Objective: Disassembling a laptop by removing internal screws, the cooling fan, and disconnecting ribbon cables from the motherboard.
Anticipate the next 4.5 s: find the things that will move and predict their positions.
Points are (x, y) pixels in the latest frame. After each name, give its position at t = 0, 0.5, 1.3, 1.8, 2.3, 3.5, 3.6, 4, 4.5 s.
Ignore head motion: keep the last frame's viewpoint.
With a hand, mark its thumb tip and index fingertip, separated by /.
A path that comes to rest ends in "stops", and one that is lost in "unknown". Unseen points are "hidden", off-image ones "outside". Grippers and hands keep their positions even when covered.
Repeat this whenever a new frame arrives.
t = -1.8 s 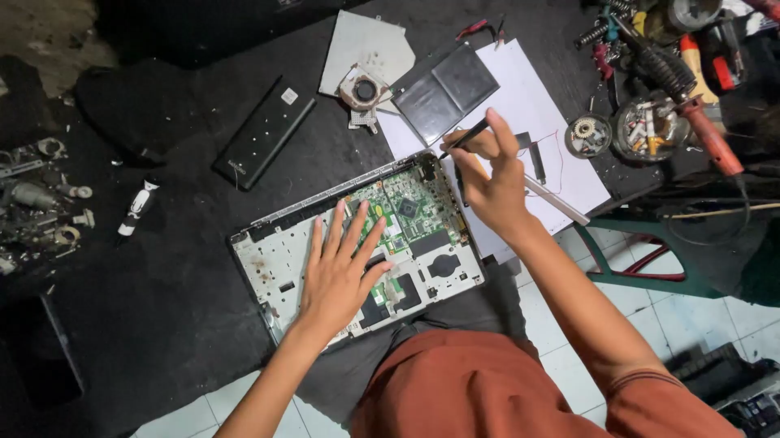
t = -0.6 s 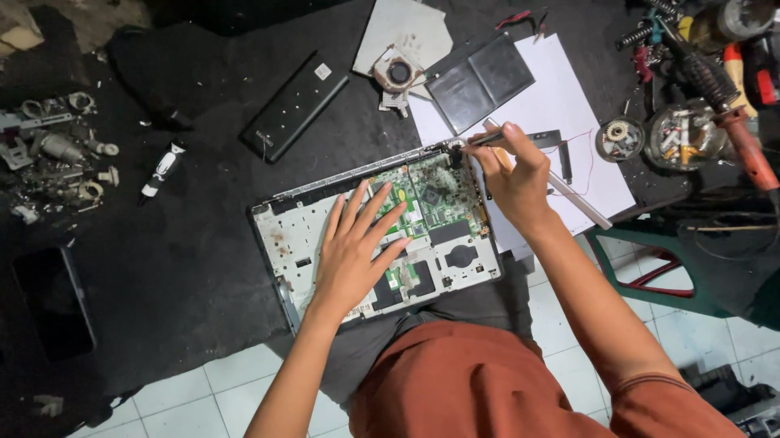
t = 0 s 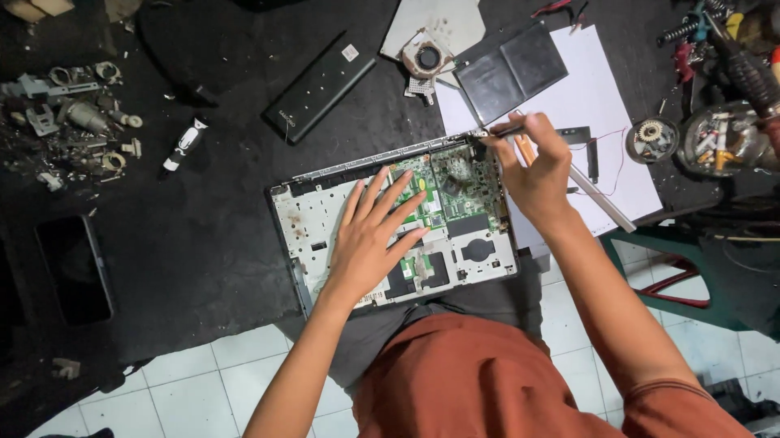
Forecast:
black precision screwdriver: (508, 131) (510, 132) (510, 133) (550, 129) (558, 191) stops
left hand: (428, 230)/(427, 194) (429, 230)/(428, 194) (432, 229)/(429, 193) (431, 232)/(430, 195) (421, 214)/(428, 183) (428, 54)/(418, 13) (432, 75)/(400, 36) (435, 97)/(412, 42) (427, 98)/(402, 83)
right hand: (493, 139)/(529, 109) (497, 142)/(532, 116) (503, 142)/(531, 118) (521, 139)/(582, 109) (550, 208)/(589, 172) (547, 209)/(574, 182) stops

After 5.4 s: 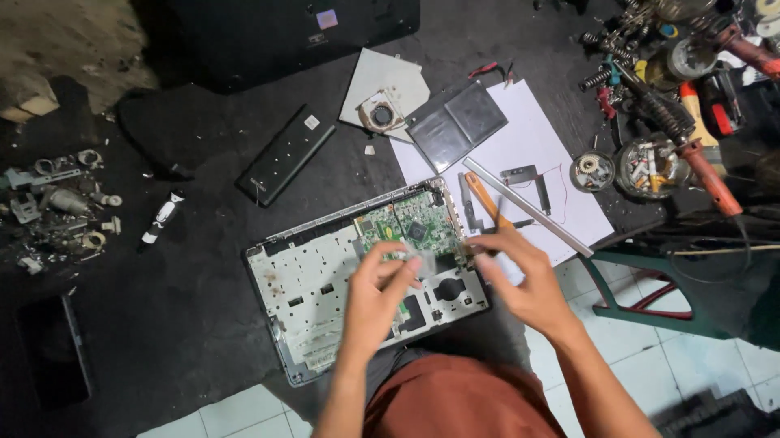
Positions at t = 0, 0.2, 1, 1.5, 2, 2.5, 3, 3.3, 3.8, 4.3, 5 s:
black precision screwdriver: (498, 219) (447, 235) (441, 189) stops
small silver heatsink plate: (422, 263) (426, 266) (413, 231) stops
left hand: (417, 264)/(413, 251) (428, 271)/(422, 261) (371, 262)/(344, 297) (394, 269)/(385, 268) (425, 276)/(411, 234) stops
right hand: (481, 251)/(464, 240) (437, 265)/(434, 269) (413, 226)/(428, 217) (417, 224)/(423, 211) stops

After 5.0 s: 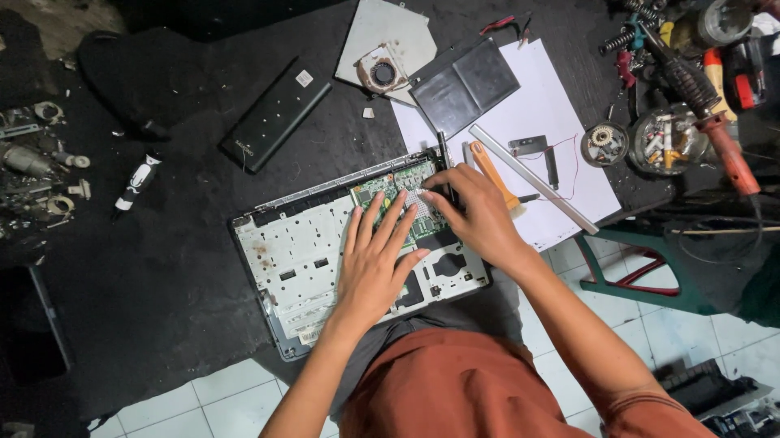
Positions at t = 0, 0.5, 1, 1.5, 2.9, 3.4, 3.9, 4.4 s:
black precision screwdriver: (445, 158) (445, 157) (447, 160) (508, 188) (550, 320) (537, 312) (504, 306) (516, 263)
tiny screw: hidden hidden hidden hidden (431, 289) (433, 287) (427, 269) (438, 256)
left hand: (430, 251)/(417, 205) (430, 250)/(417, 205) (430, 250)/(418, 206) (316, 181)/(321, 177) (413, 286)/(424, 278) (421, 286)/(437, 284) (420, 274)/(435, 272) (405, 258)/(432, 246)
right hand: (424, 193)/(426, 185) (424, 193)/(426, 185) (428, 193)/(427, 185) (497, 213)/(475, 187) (503, 320)/(502, 294) (488, 306)/(483, 289) (472, 291)/(459, 275) (477, 257)/(565, 277)

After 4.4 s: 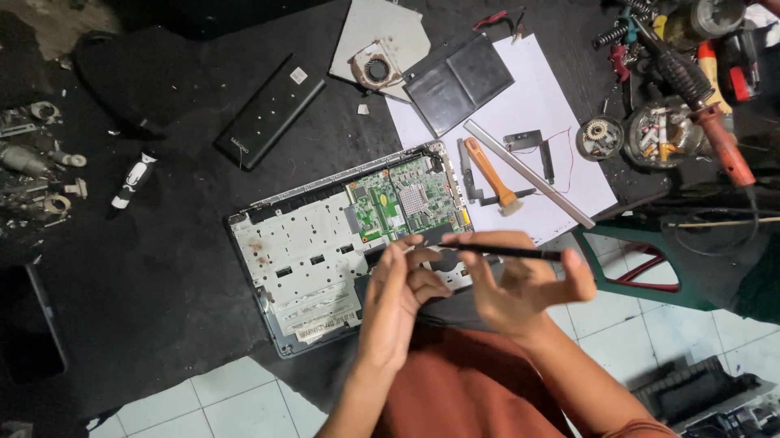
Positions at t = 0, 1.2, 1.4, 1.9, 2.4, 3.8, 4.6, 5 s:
black precision screwdriver: (502, 251) (449, 214) (444, 211) (451, 214) (452, 210) (448, 215) stops
left hand: (396, 251)/(423, 239) (399, 259)/(363, 296) (387, 252)/(360, 287) (416, 257)/(410, 203) (418, 252)/(413, 203) stops
right hand: (466, 247)/(548, 262) (441, 220)/(463, 207) (427, 226)/(453, 208) (442, 218)/(465, 202) (443, 217)/(472, 190) (439, 217)/(460, 210) (434, 219)/(457, 209) (442, 218)/(460, 212)

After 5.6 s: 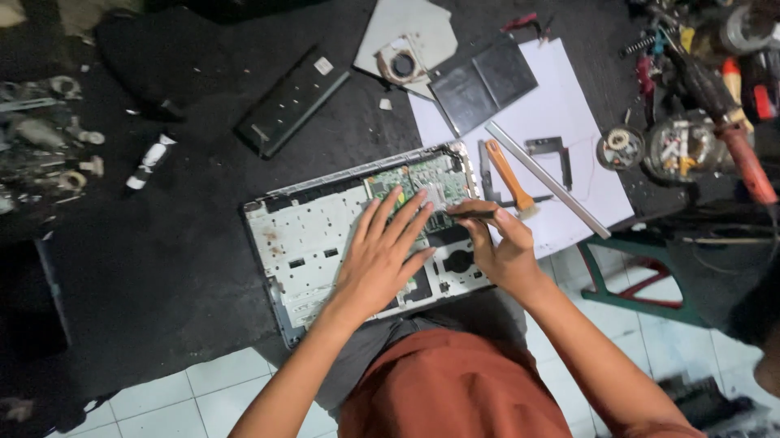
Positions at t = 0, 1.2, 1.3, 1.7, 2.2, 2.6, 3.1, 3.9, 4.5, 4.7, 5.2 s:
black precision screwdriver: (472, 214) (478, 216) (477, 217) (476, 224) (548, 309) (540, 314) (538, 305) (517, 207) (443, 163) (435, 166) (432, 173)
left hand: (436, 252)/(434, 203) (282, 124)/(271, 128) (281, 123)/(271, 129) (282, 121)/(272, 127) (409, 271)/(428, 265) (420, 283)/(431, 290) (426, 287)/(438, 285) (427, 256)/(431, 245) (447, 249)/(443, 213) (447, 250)/(442, 216) (448, 252)/(440, 221)
right hand: (465, 218)/(496, 200) (466, 221)/(502, 206) (467, 222)/(501, 206) (467, 228)/(506, 217) (593, 325)/(478, 313) (493, 312)/(491, 288) (493, 305)/(488, 285) (467, 215)/(575, 191) (426, 176)/(462, 133) (422, 177)/(449, 143) (425, 184)/(448, 154)

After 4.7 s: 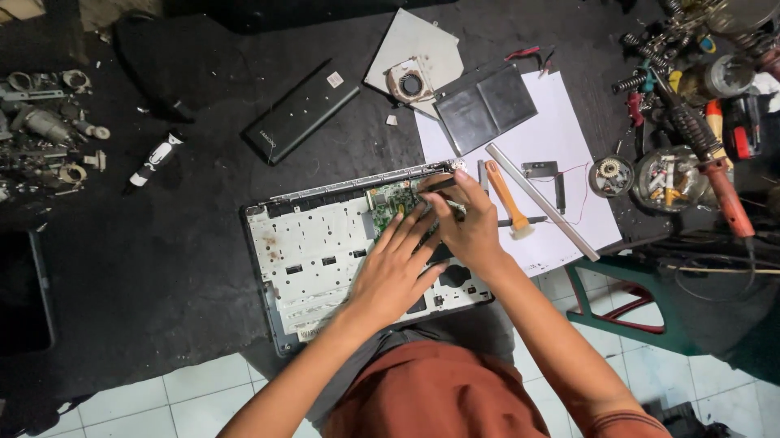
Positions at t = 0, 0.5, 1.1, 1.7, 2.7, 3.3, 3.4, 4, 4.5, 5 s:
black precision screwdriver: (440, 184) (437, 190) (428, 197) (422, 187) (432, 196) (434, 192) (433, 192) (488, 193) (557, 240) (542, 204)
left hand: (446, 266)/(443, 232) (447, 267)/(440, 236) (447, 267)/(440, 235) (448, 266)/(441, 231) (448, 267)/(440, 235) (447, 266)/(439, 236) (447, 266)/(439, 236) (451, 267)/(448, 232) (432, 227)/(440, 208) (373, 237)/(381, 234)
right hand: (426, 193)/(455, 163) (428, 200)/(454, 173) (419, 201)/(432, 181) (414, 199)/(428, 172) (424, 200)/(447, 179) (429, 195)/(453, 177) (426, 196)/(450, 175) (455, 198)/(523, 182) (540, 264)/(602, 245) (537, 230)/(557, 203)

